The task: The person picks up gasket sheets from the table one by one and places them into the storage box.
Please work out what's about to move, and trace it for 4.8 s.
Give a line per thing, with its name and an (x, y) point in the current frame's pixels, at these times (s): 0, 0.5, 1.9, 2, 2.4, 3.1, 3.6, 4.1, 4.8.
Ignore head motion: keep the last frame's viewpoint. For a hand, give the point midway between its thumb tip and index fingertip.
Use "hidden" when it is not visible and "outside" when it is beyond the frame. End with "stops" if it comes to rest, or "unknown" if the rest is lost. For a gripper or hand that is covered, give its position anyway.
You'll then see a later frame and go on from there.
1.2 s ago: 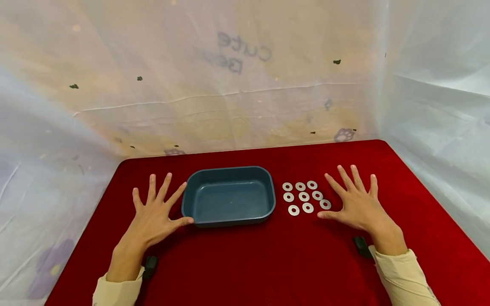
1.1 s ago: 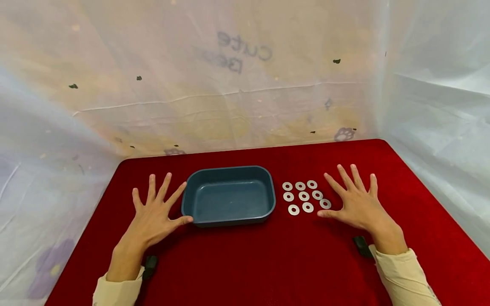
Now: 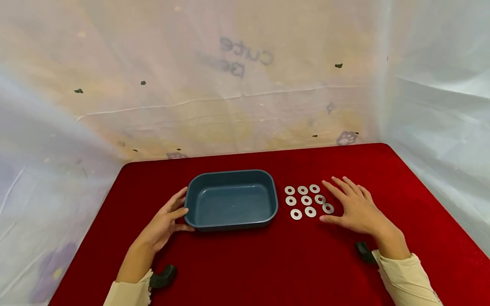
silver ring gasket: (328, 208) (328, 208) (330, 210) (331, 210) (333, 210) (333, 211) (331, 207) (323, 201) (313, 197)
right hand: (319, 201) (325, 205) (329, 213) (329, 213) (327, 212) (330, 214) (328, 211) (321, 205) (310, 200)

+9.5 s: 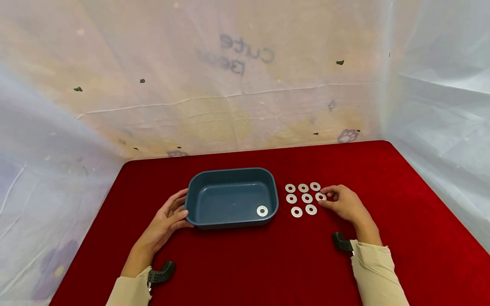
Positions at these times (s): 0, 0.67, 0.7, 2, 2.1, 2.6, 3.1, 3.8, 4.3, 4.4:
silver ring gasket: (321, 197) (322, 197) (322, 197) (323, 194) (322, 194) (320, 191) (318, 188) (315, 188) (307, 189) (306, 189)
right hand: (318, 199) (318, 198) (318, 198) (320, 197) (319, 196) (316, 194) (315, 192) (311, 191) (304, 193) (303, 192)

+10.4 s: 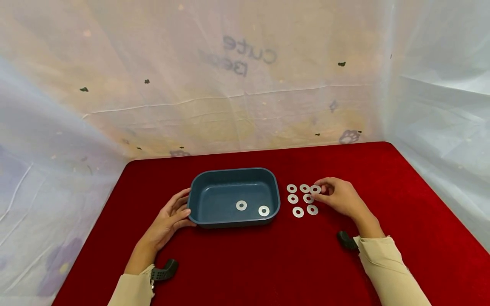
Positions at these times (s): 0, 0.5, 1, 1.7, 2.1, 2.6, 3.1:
silver ring gasket: (315, 190) (306, 193) (300, 195) (295, 197) (294, 196) (281, 194) hidden
right hand: (311, 193) (302, 196) (297, 198) (292, 200) (291, 198) (276, 197) unknown

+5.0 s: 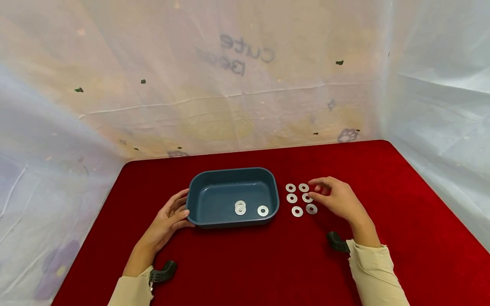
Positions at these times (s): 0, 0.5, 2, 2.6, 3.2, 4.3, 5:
silver ring gasket: (312, 209) (312, 209) (314, 208) (315, 210) (315, 204) (314, 198) (313, 197)
right hand: (307, 191) (308, 205) (311, 210) (312, 213) (311, 208) (310, 202) (309, 200)

